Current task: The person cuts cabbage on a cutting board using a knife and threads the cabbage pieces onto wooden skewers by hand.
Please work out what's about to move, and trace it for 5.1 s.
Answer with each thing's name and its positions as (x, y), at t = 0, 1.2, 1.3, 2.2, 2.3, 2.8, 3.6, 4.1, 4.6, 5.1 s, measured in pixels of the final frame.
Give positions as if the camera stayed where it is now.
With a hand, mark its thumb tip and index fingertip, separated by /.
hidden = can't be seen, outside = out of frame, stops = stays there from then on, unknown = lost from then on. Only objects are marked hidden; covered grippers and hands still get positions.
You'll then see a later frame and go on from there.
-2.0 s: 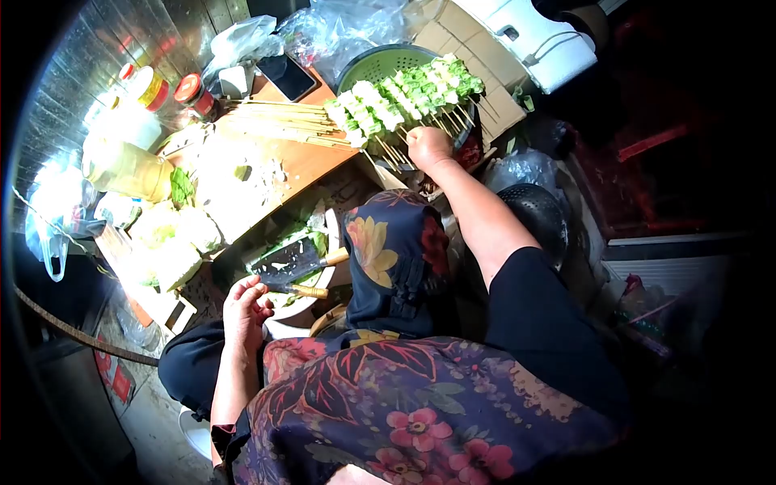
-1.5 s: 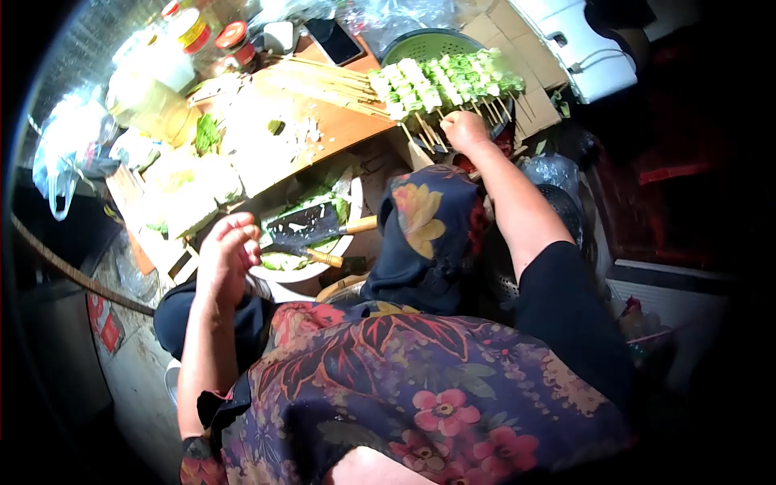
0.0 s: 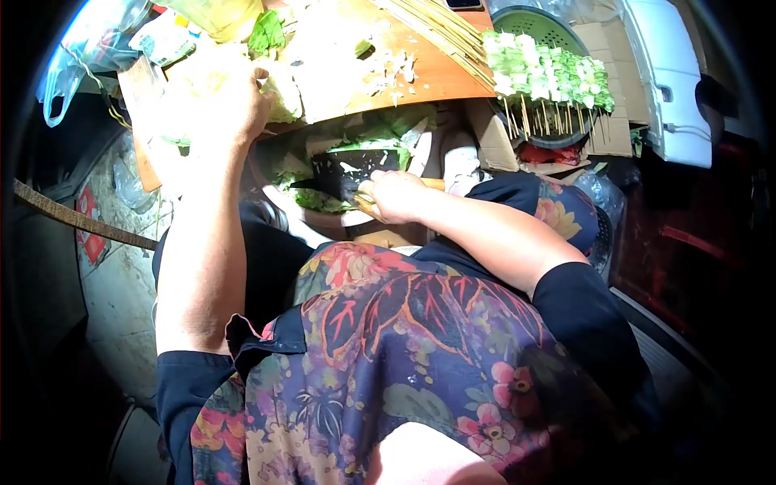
cleaver with wooden handle: (364, 166) (364, 166) (364, 166) (364, 166) (369, 170) (372, 172) (412, 147) (337, 111) (333, 106) (322, 100)
cabbage wedge: (279, 93) (322, 85) (328, 82) (318, 90) (316, 88) (308, 89) stops
left hand: (264, 94)/(256, 77) (325, 93)/(294, 71) (338, 103)/(316, 84) (305, 75)/(296, 72) (303, 78)/(292, 82) (303, 97)/(279, 92) (310, 87)/(298, 104) (308, 92)/(305, 100) stops
right hand: (374, 205)/(367, 193) (349, 110)/(354, 89) (347, 111)/(351, 91) (407, 159)/(408, 144) (410, 179)/(408, 164) (415, 192)/(396, 162) (457, 198)/(449, 171) (369, 163)/(368, 141) (360, 149)/(367, 143) (342, 138)/(350, 127)

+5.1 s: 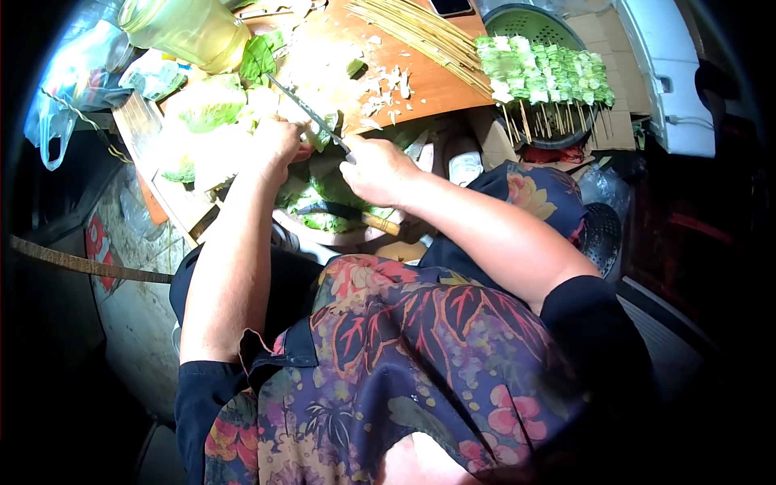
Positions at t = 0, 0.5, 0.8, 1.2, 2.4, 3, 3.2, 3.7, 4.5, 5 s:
cleaver with wooden handle: (320, 124) (348, 120) (352, 115) (338, 122) (333, 132) (322, 125) (317, 126) (335, 119) (453, 77) (414, 125)
cabbage wedge: (307, 121) (307, 114) (299, 112) (296, 114) (292, 120) (292, 121) (292, 121) (295, 122) (346, 104) (344, 116)
left hand: (304, 120)/(301, 126) (306, 116)/(295, 113) (297, 115)/(289, 107) (297, 103)/(295, 102) (289, 117)/(281, 115) (290, 114)/(286, 116) (287, 116)/(282, 118) (286, 118)/(279, 118) (361, 115)/(353, 124) (342, 132)/(338, 130)
right hand: (344, 166)/(351, 153) (369, 166)/(375, 151) (376, 168)/(384, 160) (379, 176)/(379, 156) (372, 180)/(368, 160) (362, 169)/(366, 162) (354, 166)/(358, 158) (363, 172)/(362, 154) (423, 146)/(435, 142) (423, 184)/(421, 164)

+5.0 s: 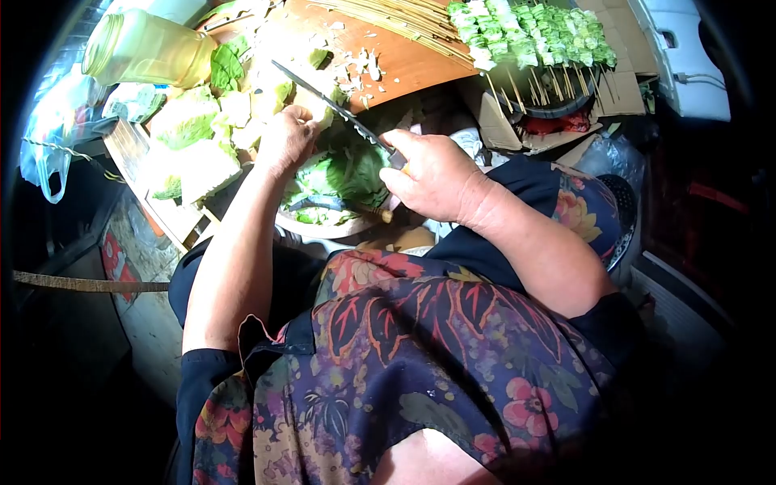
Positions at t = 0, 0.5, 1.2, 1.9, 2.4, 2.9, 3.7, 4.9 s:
cleaver with wooden handle: (342, 112) (349, 119) (354, 111) (354, 122) (357, 115) (377, 98) (399, 83) (356, 63)
small pale cabbage chunk: hidden hidden hidden hidden hidden hidden (267, 121) (325, 105)
left hand: (314, 126)/(311, 124) (311, 122)/(307, 121) (328, 119)/(313, 107) (341, 116)/(323, 128) (333, 120)/(312, 113) (326, 119)/(319, 113) (274, 114)/(282, 108) (311, 110)/(317, 98)
right hand: (390, 171)/(388, 149) (397, 162)/(397, 153) (388, 162)/(400, 159) (392, 170)/(399, 160) (389, 162)/(396, 153) (416, 151)/(419, 135) (437, 139)/(443, 107) (338, 114)/(346, 108)

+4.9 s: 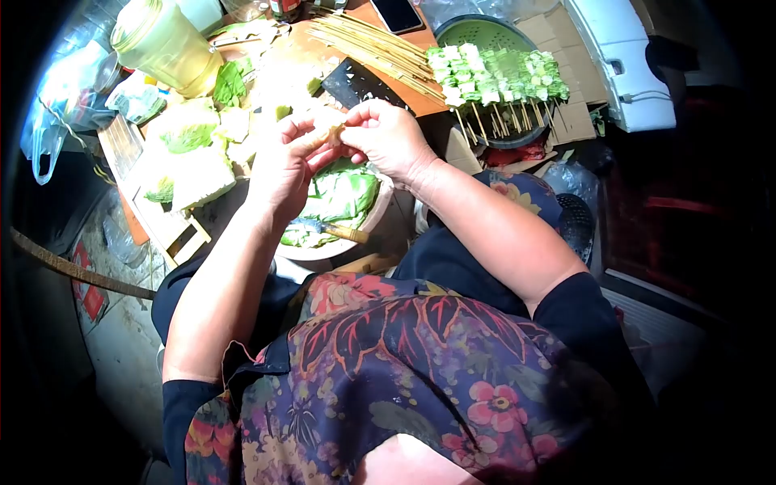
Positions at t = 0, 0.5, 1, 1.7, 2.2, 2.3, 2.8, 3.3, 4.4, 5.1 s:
thin wooden skewer: hidden hidden (372, 48) (297, 109) (294, 114) (291, 111) (286, 105) (282, 113) (285, 109) (288, 107)
small pale cabbage chunk: (330, 122) (304, 94) (306, 90) (228, 79) (214, 78) (216, 75) (221, 76) (219, 89) (223, 84) (228, 83)
left hand: (320, 124)/(323, 116) (281, 92)/(293, 95) (291, 90)/(295, 95) (218, 84)/(226, 77) (214, 84)/(208, 76) (216, 85)/(207, 76) (208, 82)/(211, 70) (205, 93)/(206, 83) (210, 87)/(215, 77) (219, 85)/(220, 78)
right hand: (339, 131)/(345, 128) (392, 73)/(391, 77) (397, 66)/(402, 63) (360, 130)/(357, 133) (350, 139)/(339, 139) (335, 136)/(331, 137) (333, 132)/(329, 135) (330, 139)/(324, 142) (335, 137)/(330, 140) (337, 137)/(332, 139)

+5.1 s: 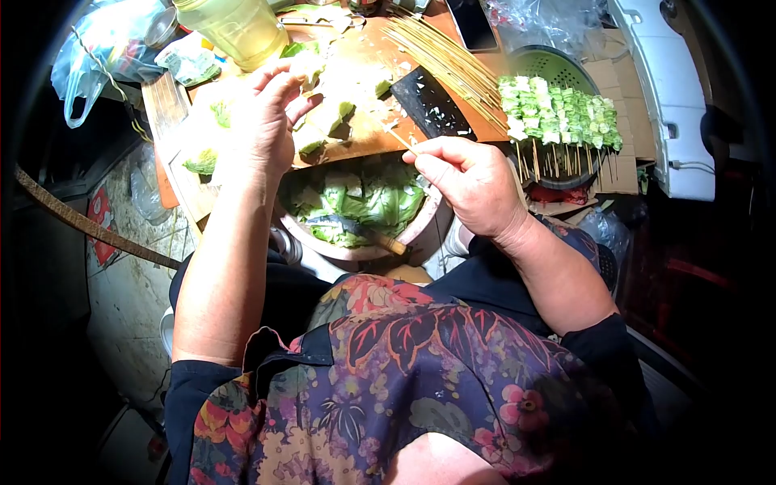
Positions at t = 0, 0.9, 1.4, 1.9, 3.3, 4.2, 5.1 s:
thin wooden skewer: (373, 116) (388, 121) (418, 80) (430, 91) (371, 100) (382, 95) (386, 89)
small pale cabbage chunk: (306, 70) (401, 134) (434, 105) (442, 108) (394, 124) (397, 110) (401, 109)
small pale cabbage chunk: hidden hidden (355, 84) (368, 81) (312, 40) (374, 85) (386, 88)
left hand: (296, 71)/(297, 63) (384, 143)/(396, 130) (356, 76)/(355, 71) (364, 81)/(366, 84) (315, 50)/(301, 27) (354, 68)/(358, 51) (335, 125)/(316, 118)
right hand: (421, 162)/(413, 160) (413, 148)/(414, 155) (448, 123)/(441, 133) (455, 122)/(446, 128) (416, 139)/(410, 146) (413, 118)/(412, 128) (421, 120)/(418, 134)

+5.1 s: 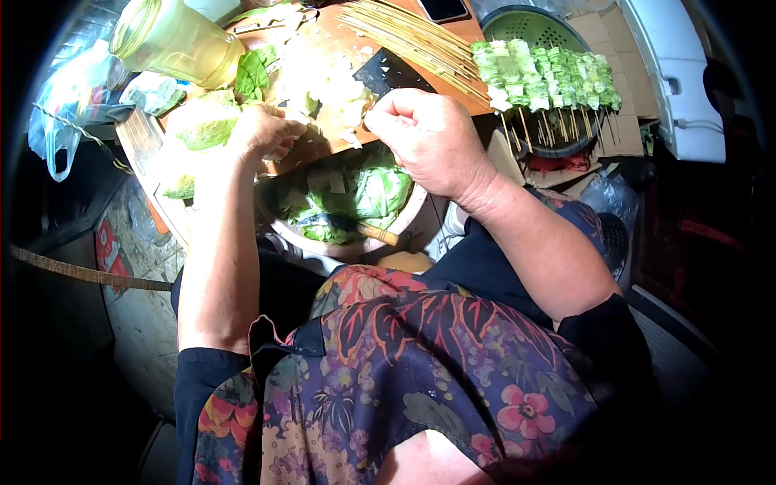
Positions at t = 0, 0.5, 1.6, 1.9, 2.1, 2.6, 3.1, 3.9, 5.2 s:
thin wooden skewer: (332, 92) (330, 98) (308, 116) (309, 117) (310, 116) (325, 109) (324, 92) (336, 90) (323, 103)
small pale cabbage chunk: (353, 110) (349, 121) (340, 140) (341, 141) (343, 139) (347, 129) (352, 114) (362, 108) (356, 127)
small pale cabbage chunk: (332, 91) (331, 100) (320, 123) (320, 124) (321, 123) (330, 111) (330, 96) (344, 93) (336, 112)
small pale cabbage chunk: (296, 119) (294, 119) (239, 70) (245, 69) (248, 68) (303, 86) (303, 79) (323, 77) (314, 94)
small pale cabbage chunk: hidden hidden hidden hidden hidden hidden hidden (303, 113) (256, 58)
left hand: (303, 128)/(285, 123) (304, 134)/(286, 121) (247, 75)/(229, 56) (229, 71)/(232, 59) (233, 70)/(234, 58) (290, 83)/(293, 63) (267, 64)/(268, 38) (306, 110)/(303, 109) (251, 61)/(247, 60)
right hand: (376, 119)/(377, 133) (375, 128)/(375, 138) (364, 157)/(367, 166) (367, 153)/(370, 162) (368, 152)/(371, 161) (365, 144)/(370, 154) (372, 123)/(371, 137) (385, 118)/(381, 135) (380, 142)/(381, 154)

